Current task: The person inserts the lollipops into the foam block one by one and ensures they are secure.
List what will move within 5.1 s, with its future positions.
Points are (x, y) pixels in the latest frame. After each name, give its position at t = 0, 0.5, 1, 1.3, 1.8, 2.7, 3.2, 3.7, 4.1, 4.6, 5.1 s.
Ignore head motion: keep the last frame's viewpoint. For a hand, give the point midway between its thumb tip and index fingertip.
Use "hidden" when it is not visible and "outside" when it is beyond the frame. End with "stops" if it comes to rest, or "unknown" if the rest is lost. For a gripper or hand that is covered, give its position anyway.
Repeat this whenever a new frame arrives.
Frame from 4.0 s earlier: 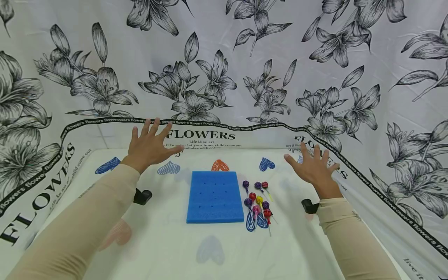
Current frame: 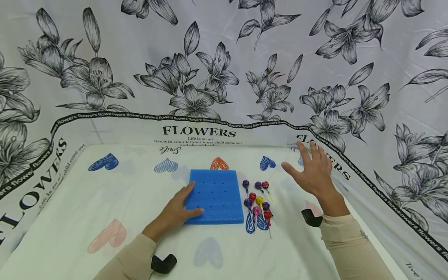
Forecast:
red lollipop: (266, 186) (266, 186) (266, 186) (266, 186) (266, 186) (266, 186) (265, 186) (270, 180) (277, 169) (272, 152) (253, 145)

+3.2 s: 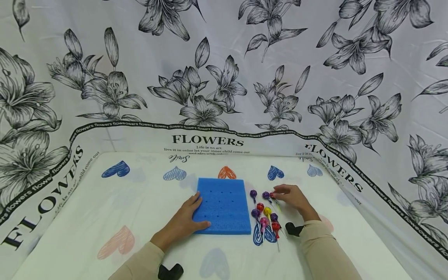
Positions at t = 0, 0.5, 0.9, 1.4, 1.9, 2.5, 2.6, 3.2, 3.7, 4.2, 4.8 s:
red lollipop: (273, 196) (278, 190) (285, 179) (280, 162) (261, 155) (227, 166) (224, 166) (214, 179) (212, 181) (211, 184) (211, 185)
right hand: (269, 193) (274, 188) (281, 174) (277, 159) (258, 153) (224, 163) (220, 165) (209, 175) (207, 180) (205, 183) (209, 175)

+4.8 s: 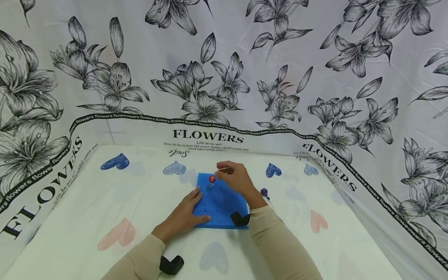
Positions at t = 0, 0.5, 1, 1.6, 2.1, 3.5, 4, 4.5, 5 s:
purple lollipop: (265, 193) (265, 193) (265, 193) (265, 193) (265, 193) (271, 180) (273, 166) (271, 155) (260, 150)
right hand: (210, 170) (230, 157) (263, 149) (266, 164) (263, 178) (266, 177) (269, 164) (268, 152) (257, 149)

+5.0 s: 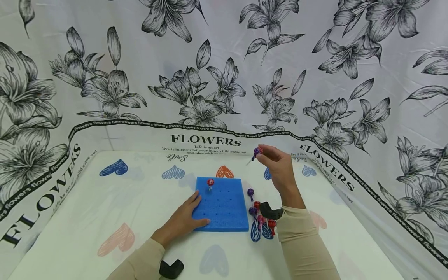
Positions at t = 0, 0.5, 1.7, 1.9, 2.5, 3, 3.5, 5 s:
purple lollipop: (256, 152) (236, 164) (223, 180) (222, 181) (220, 185) stops
purple lollipop: (251, 193) (251, 193) (251, 193) (251, 193) (251, 193) (251, 193) (251, 193) (262, 170)
right hand: (253, 151) (231, 163) (218, 179) (217, 181) (224, 174) (244, 167) (248, 179) (258, 168)

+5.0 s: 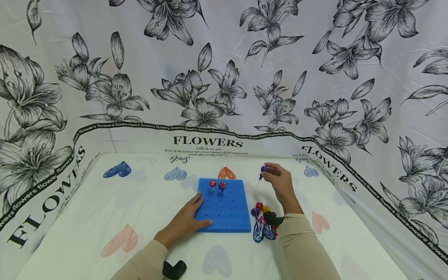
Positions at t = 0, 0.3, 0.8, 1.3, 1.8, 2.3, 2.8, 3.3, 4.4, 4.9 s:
purple lollipop: (263, 170) (264, 168) (257, 164) (241, 171) (236, 179) (233, 183) (232, 184) stops
right hand: (259, 169) (261, 163) (255, 160) (238, 167) (232, 175) (229, 179) (228, 180) (254, 169) (270, 207) (268, 213)

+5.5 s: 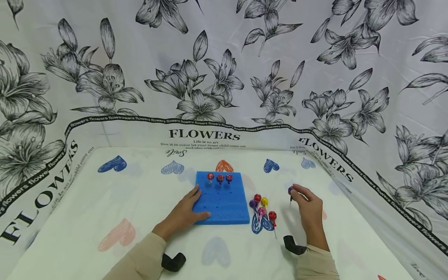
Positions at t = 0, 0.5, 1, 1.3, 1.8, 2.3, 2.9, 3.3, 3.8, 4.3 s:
purple lollipop: (291, 191) (293, 165) (263, 155) (240, 161) (218, 170) (209, 180) (206, 185) stops
right hand: (288, 187) (293, 164) (263, 154) (239, 159) (215, 169) (205, 179) (200, 184) (200, 185) (208, 179) (234, 176)

